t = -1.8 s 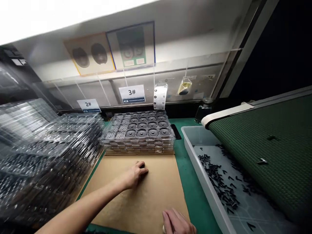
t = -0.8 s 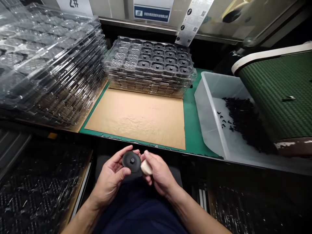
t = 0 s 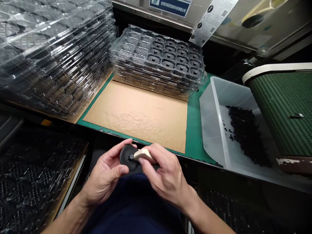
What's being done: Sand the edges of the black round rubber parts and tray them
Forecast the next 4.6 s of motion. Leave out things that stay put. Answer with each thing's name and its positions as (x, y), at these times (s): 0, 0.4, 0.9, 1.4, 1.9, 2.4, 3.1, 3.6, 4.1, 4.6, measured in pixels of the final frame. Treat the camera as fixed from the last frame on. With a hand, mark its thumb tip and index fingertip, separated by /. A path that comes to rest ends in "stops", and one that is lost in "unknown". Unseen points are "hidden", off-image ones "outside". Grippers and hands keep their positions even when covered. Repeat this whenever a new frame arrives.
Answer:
black round rubber part: (130, 157) (129, 156) (127, 154) (132, 158) (132, 152) (133, 151) (131, 164) (131, 144) (132, 164) (136, 148)
cream sanding block: (143, 155) (142, 150) (140, 162) (146, 149) (146, 155) (146, 152) (139, 156) (143, 149) (138, 154) (143, 155)
left hand: (130, 166)/(130, 141) (121, 149)/(128, 140) (122, 147)/(130, 141) (126, 149)/(134, 142) (129, 145)/(137, 141) (130, 144)/(136, 139) (133, 148)/(139, 161) (130, 146)/(129, 134) (131, 150)/(138, 157) (134, 151)/(132, 138)
right hand: (143, 157)/(142, 163) (143, 155)/(142, 163) (141, 158)/(145, 167) (146, 154)/(142, 158) (147, 154)/(143, 159) (145, 153)/(142, 159) (142, 155)/(135, 157) (141, 148)/(142, 156) (142, 155)/(137, 156) (142, 152)/(142, 160)

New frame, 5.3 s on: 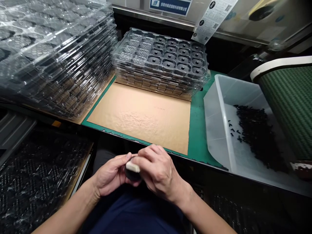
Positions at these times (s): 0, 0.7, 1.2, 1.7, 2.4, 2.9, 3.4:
black round rubber part: (132, 173) (133, 155) (130, 177) (138, 166) (138, 166) (146, 171) (164, 178)
cream sanding block: (133, 167) (144, 151) (136, 166) (153, 155) (146, 190) (158, 192) (181, 198)
left hand: (132, 153)/(139, 158) (129, 158)/(131, 142) (128, 163)/(137, 164) (134, 159)/(142, 153) (148, 156)/(142, 155) (157, 172)/(149, 157) (161, 166)/(158, 167)
right hand: (140, 162)/(136, 164) (145, 153)/(145, 159) (139, 166)/(137, 169) (153, 158)/(148, 151) (144, 172)/(141, 187) (158, 172)/(153, 189) (176, 176)/(172, 191)

